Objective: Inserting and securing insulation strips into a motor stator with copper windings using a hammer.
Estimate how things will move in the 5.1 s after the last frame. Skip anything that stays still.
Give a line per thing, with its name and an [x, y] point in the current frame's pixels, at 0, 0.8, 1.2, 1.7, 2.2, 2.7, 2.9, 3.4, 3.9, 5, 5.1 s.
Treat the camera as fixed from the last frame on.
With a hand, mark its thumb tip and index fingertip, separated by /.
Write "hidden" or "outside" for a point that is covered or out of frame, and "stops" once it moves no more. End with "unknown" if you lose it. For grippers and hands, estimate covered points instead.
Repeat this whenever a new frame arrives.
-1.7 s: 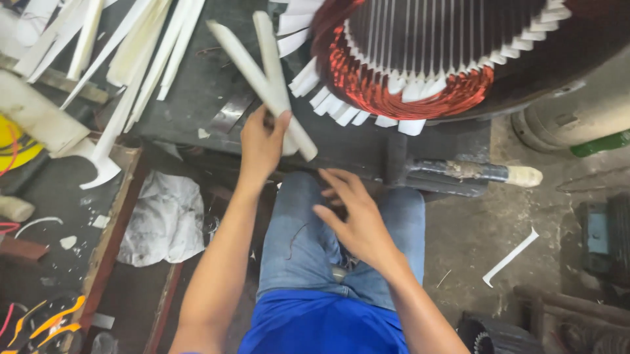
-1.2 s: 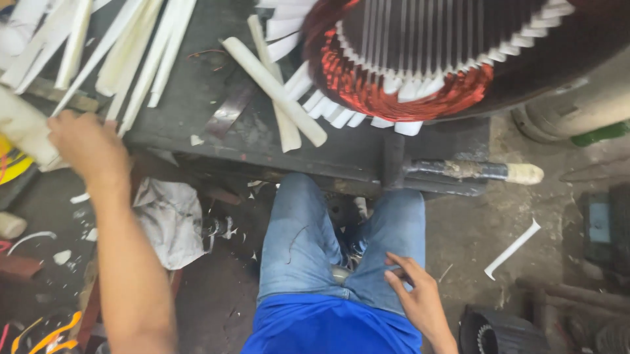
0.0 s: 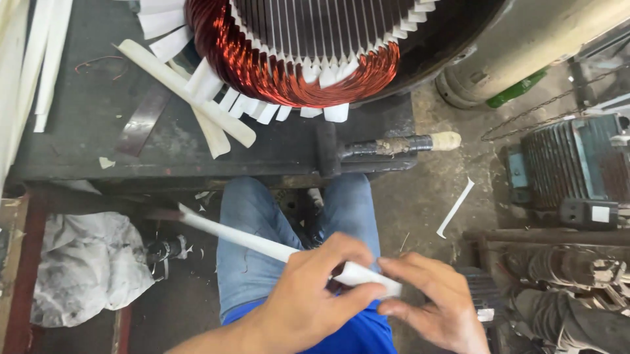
long white insulation strip: [287, 253] [395, 159] [385, 153] [375, 147] [380, 144] [378, 141] [379, 145] [377, 147] [389, 69] stops
left hand: [382, 287]/[370, 267] [376, 81]/[376, 52] [377, 84]/[386, 54] [377, 83]/[385, 52] [375, 84]/[380, 56] [371, 85]/[369, 72] [369, 87]/[368, 75] [371, 86]/[366, 71] [371, 86]/[367, 71] [368, 86]/[366, 75] [368, 86]/[368, 78]
right hand: [381, 309]/[384, 264] [404, 69]/[412, 72] [394, 60]/[402, 66] [387, 46]/[397, 57] [382, 47]/[392, 62] [377, 37]/[391, 52] [382, 58]/[399, 45] [387, 64]/[395, 66] [387, 56]/[392, 60] [384, 56]/[389, 49] [385, 54]/[387, 54]

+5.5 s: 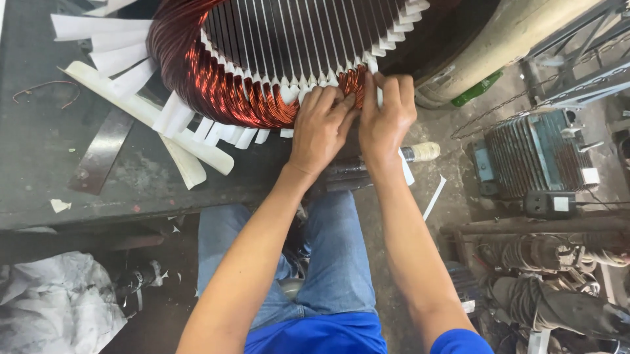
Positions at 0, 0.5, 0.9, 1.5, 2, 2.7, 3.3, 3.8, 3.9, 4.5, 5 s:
long white insulation strip: [392, 126] [392, 119] [377, 89] [377, 85] [370, 93] [388, 166] [373, 83] [378, 88] [375, 88] stops
left hand: [356, 108]/[354, 99] [354, 107]/[351, 97] [354, 108]/[350, 97] [360, 119]/[357, 74] [361, 129]/[358, 80] [358, 126]/[358, 79] [357, 126]/[359, 80] [352, 115]/[358, 79] [352, 116]/[356, 81] [352, 118]/[356, 85] [353, 112]/[351, 87]
right hand: [370, 74]/[375, 81] [370, 66]/[376, 65] [367, 68]/[377, 63] [363, 62]/[367, 62] [356, 80]/[374, 67] [375, 101]/[384, 111] [362, 73]/[374, 73] [365, 70]/[372, 74] stops

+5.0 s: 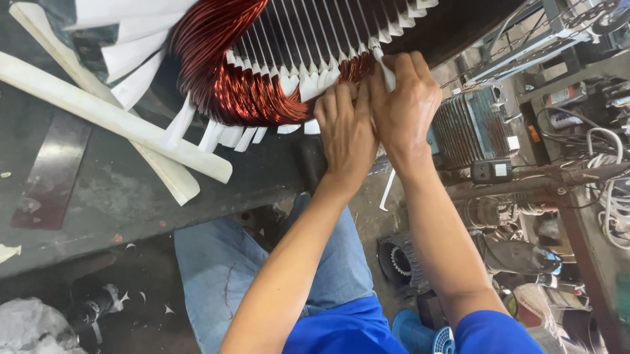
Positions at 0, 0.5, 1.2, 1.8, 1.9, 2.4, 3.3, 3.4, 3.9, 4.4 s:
long white insulation strip: [389, 79] [390, 79] [385, 72] [384, 72] [383, 73] [384, 75] [390, 113] stops
left hand: [367, 105]/[365, 78] [368, 107]/[371, 71] [356, 117]/[367, 84] [366, 106]/[361, 81] [365, 106]/[363, 80] [361, 110]/[363, 80] [360, 120]/[367, 71] [359, 121]/[369, 75] [365, 117]/[369, 77] [371, 114]/[369, 77]
right hand: [379, 58]/[385, 63] [377, 56]/[387, 60] [374, 52]/[383, 61] [377, 52]/[382, 53] [375, 51]/[381, 54] [372, 52]/[380, 50] [377, 53]/[387, 62] [378, 54]/[387, 62] [374, 50]/[383, 60] [373, 59]/[377, 47]

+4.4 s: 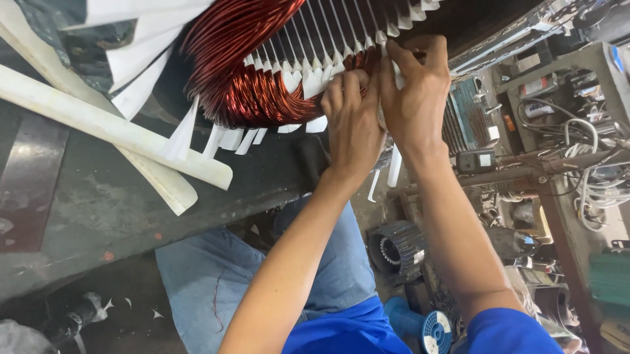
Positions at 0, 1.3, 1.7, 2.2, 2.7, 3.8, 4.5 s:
long white insulation strip: [398, 108] [415, 89] [423, 108] [423, 102] [409, 80] [406, 75] [401, 74]
left hand: [379, 111]/[378, 72] [369, 112]/[383, 72] [372, 107]/[386, 72] [371, 108]/[386, 72] [368, 110]/[380, 72] [368, 107]/[379, 72] [377, 82]/[385, 64]
right hand: [385, 53]/[389, 41] [404, 65]/[412, 60] [403, 59]/[407, 61] [402, 54]/[406, 56] [392, 48]/[397, 44] [392, 54]/[401, 56] [390, 48]/[393, 52]

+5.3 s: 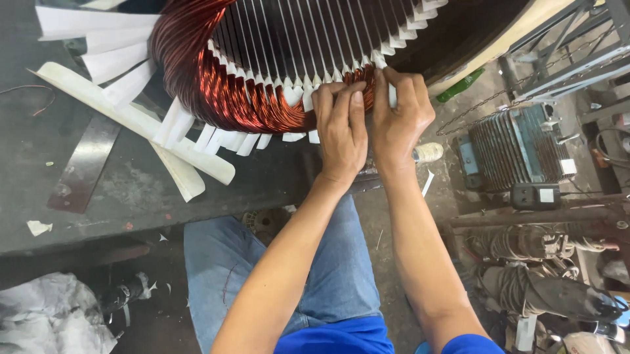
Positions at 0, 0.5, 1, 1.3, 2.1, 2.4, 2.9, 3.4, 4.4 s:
right hand: [380, 69]/[385, 72] [378, 67]/[382, 68] [376, 61]/[383, 64] [376, 63]/[383, 68] [377, 66]/[384, 68] [394, 72]/[401, 59] [376, 89]/[400, 63] [376, 70]/[382, 76] [462, 122]/[458, 115]

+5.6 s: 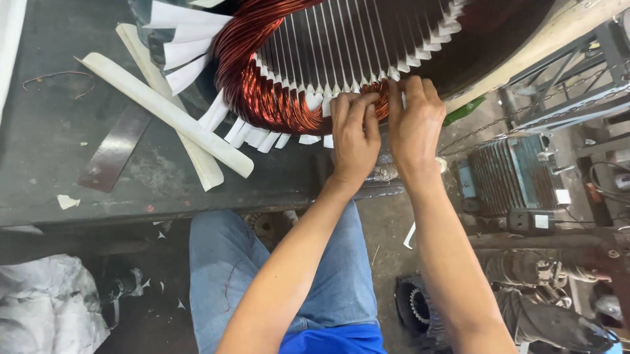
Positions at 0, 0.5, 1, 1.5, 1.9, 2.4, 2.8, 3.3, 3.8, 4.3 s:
long white insulation strip: hidden hidden outside outside outside [225, 222] [305, 271] [411, 258] [383, 205] [374, 181]
left hand: [369, 107]/[376, 95] [372, 110]/[380, 99] [206, 208]/[209, 197] outside outside [327, 315]/[316, 307] [459, 340]/[420, 327] [384, 133]/[395, 142] [372, 129]/[378, 96] [362, 135]/[373, 99]
right hand: [392, 79]/[403, 97] [422, 95]/[429, 89] [331, 262]/[331, 250] [276, 309]/[271, 300] [279, 304]/[274, 295] [344, 316]/[332, 280] outside/[440, 315] [403, 168]/[414, 165] [389, 102]/[395, 100] [384, 93]/[391, 92]

